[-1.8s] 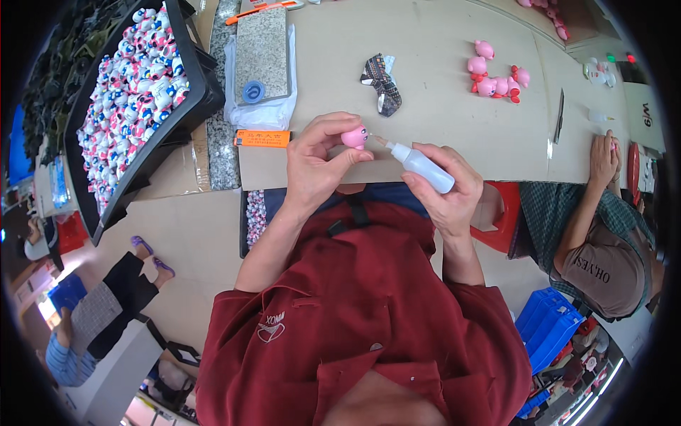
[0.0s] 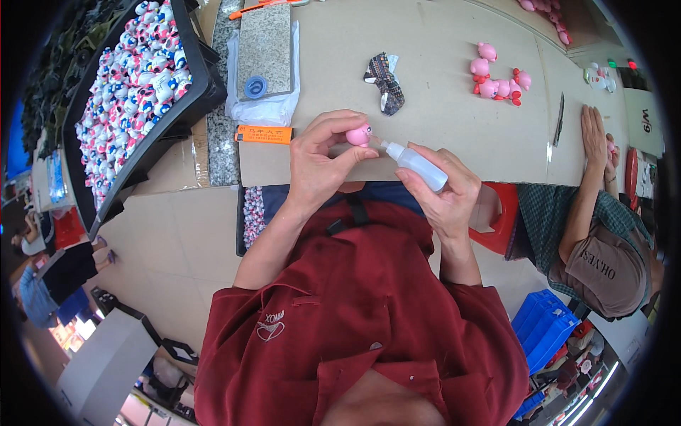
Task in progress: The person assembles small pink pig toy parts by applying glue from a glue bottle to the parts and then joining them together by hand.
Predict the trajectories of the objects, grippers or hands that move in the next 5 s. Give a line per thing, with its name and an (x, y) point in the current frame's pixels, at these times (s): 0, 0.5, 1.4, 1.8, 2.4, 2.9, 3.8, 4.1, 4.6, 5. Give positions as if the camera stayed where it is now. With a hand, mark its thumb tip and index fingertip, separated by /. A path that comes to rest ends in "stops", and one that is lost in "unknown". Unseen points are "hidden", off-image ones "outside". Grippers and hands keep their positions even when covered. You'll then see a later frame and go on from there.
translucent glue bottle: (419, 167) (420, 168) (442, 153) (459, 114) stops
dark patterned cloth: (385, 83) (385, 83) (385, 83) (385, 83) (381, 89) (359, 111) (386, 87) stops
left hand: (370, 150)/(364, 119) (370, 149)/(365, 119) (369, 148)/(362, 113) (370, 152)/(323, 79) (359, 155)/(304, 83) (353, 147)/(306, 84) (344, 141)/(343, 103) (347, 141)/(339, 97) stops
right hand: (398, 173)/(414, 147) (398, 174)/(414, 147) (420, 157)/(440, 130) (444, 115)/(458, 99) (380, 90)/(375, 75) (358, 105)/(354, 91) (365, 136)/(358, 120) stops

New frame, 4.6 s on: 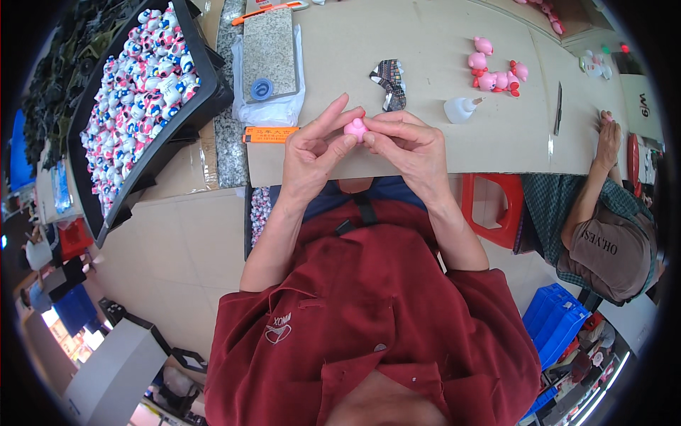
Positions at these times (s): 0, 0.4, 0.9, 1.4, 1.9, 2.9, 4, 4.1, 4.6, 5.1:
pink toy figure with red feet: (355, 128) (354, 128) (355, 130) (353, 130) (352, 127) (361, 131) (371, 136) (371, 136) (372, 138) (366, 137)
left hand: (355, 138)/(345, 95) (353, 136)/(343, 93) (352, 135)/(339, 91) (352, 137)/(336, 90) (351, 134)/(344, 93) (349, 132)/(362, 110) (357, 133)/(371, 116) (357, 133)/(372, 117) (360, 132)/(374, 124) (374, 153)/(367, 109)
right hand: (372, 136)/(365, 121) (370, 133)/(363, 119) (370, 135)/(362, 119) (366, 138)/(362, 120) (368, 149)/(365, 121) (373, 154)/(377, 127) (377, 154)/(383, 143) (375, 155)/(383, 143) (374, 151)/(384, 131) (390, 139)/(383, 133)

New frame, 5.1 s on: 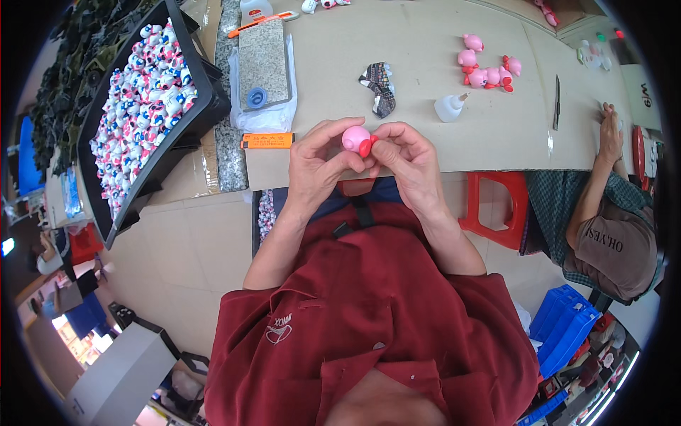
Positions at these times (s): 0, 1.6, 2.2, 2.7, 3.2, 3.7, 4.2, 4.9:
pink toy figure with red feet: (356, 140) (372, 155) (382, 159) (382, 164) (398, 164) (576, 112) stops
left hand: (364, 155)/(356, 113) (378, 174)/(381, 145) (395, 178)/(378, 145) (392, 177)/(383, 152) (402, 185)/(401, 149) (379, 157)/(383, 140) (399, 40)/(391, 40) outside
right hand: (379, 141)/(373, 135) (379, 165)/(373, 142) (392, 167)/(390, 143) (398, 163)/(393, 151) (406, 177)/(407, 157) (575, 107)/(579, 109) (567, 107)/(582, 105) (422, 120)/(438, 92)

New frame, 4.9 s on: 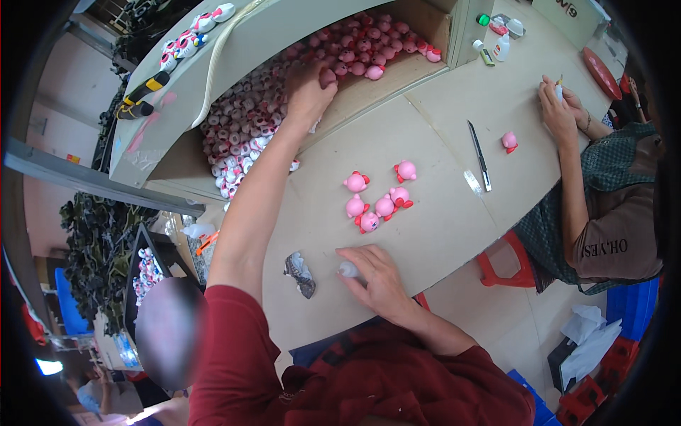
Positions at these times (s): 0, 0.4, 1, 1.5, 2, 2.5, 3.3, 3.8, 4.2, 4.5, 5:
translucent glue bottle: (348, 269) (353, 262) (330, 306) (336, 321) (333, 324) (332, 324) (333, 323) (333, 323) (333, 325) (333, 324) (352, 284)
pink toy figure with red feet: (327, 78) (292, 264) (298, 314) (299, 309) stops
left hand: (336, 81)/(326, 64) (288, 270)/(292, 242) (309, 321)/(294, 302) (310, 318)/(291, 295) (308, 315)/(289, 294) unknown
right hand: (343, 277)/(344, 251) (352, 270)/(352, 251) (326, 311)/(326, 289) (331, 324)/(331, 304) (330, 327)/(327, 309) (329, 327)/(326, 308) (329, 327)/(327, 308) (330, 328)/(326, 309) (330, 329)/(326, 309) (330, 328)/(325, 309) (347, 292)/(347, 269)

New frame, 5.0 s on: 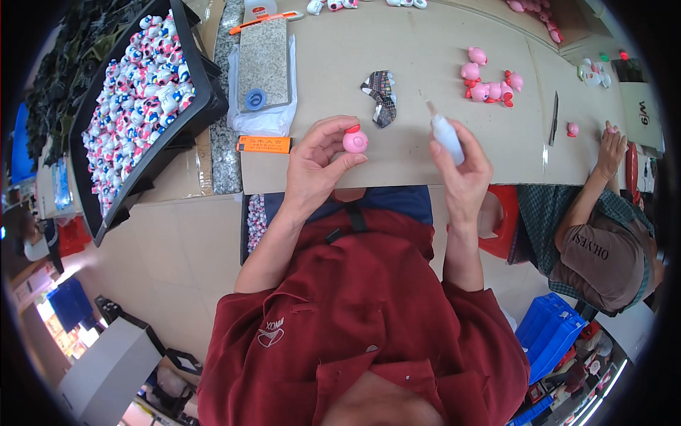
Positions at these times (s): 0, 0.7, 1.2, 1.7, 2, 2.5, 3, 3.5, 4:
translucent glue bottle: (447, 138) (447, 110) stops
dark patterned cloth: (380, 97) (375, 89) (360, 121) (383, 101) stops
pink toy figure with red feet: (355, 141) (346, 149) (346, 153) (351, 156) (352, 158) (353, 161) stops
left hand: (362, 155)/(355, 122) (353, 165)/(347, 129) (350, 169)/(345, 134) (347, 163)/(353, 136) (347, 164)/(353, 139) (347, 169)/(355, 143) (348, 175)/(357, 148) stops
right hand: (431, 145)/(444, 121) (385, 111)/(380, 93) (365, 128)/(362, 119) (370, 157)/(365, 151) (370, 156)/(365, 151) (370, 157)/(367, 156) (370, 165)/(369, 163) (370, 166)/(369, 163) unknown

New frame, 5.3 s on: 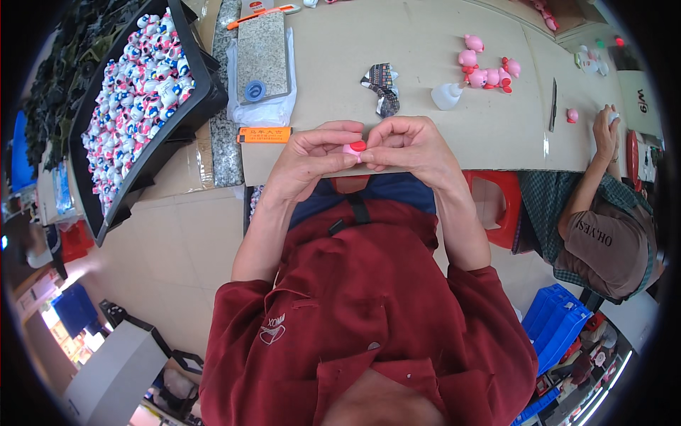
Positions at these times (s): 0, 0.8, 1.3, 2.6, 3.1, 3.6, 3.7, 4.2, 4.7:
translucent glue bottle: (446, 96) (446, 96) (446, 96) (446, 96) (446, 96) (446, 96) (446, 96) (446, 96) (450, 115)
pink toy figure with red feet: (354, 150) (351, 134) (359, 131) (365, 144) (357, 130) (366, 139) (366, 137) (357, 132) (355, 133)
left hand: (348, 160)/(356, 134) (347, 139)/(350, 108) (339, 127)/(365, 112) (352, 137)/(367, 125) (364, 146)/(356, 109) (369, 154)/(366, 120) (370, 153)/(367, 121) (362, 150)/(354, 118) (362, 152)/(351, 115)
right hand: (367, 150)/(371, 148) (366, 149)/(367, 131) (358, 151)/(366, 116) (364, 157)/(375, 135) (377, 138)/(377, 123) (383, 132)/(364, 128) (381, 132)/(365, 126) (452, 108)/(476, 90) (436, 118)/(445, 98)

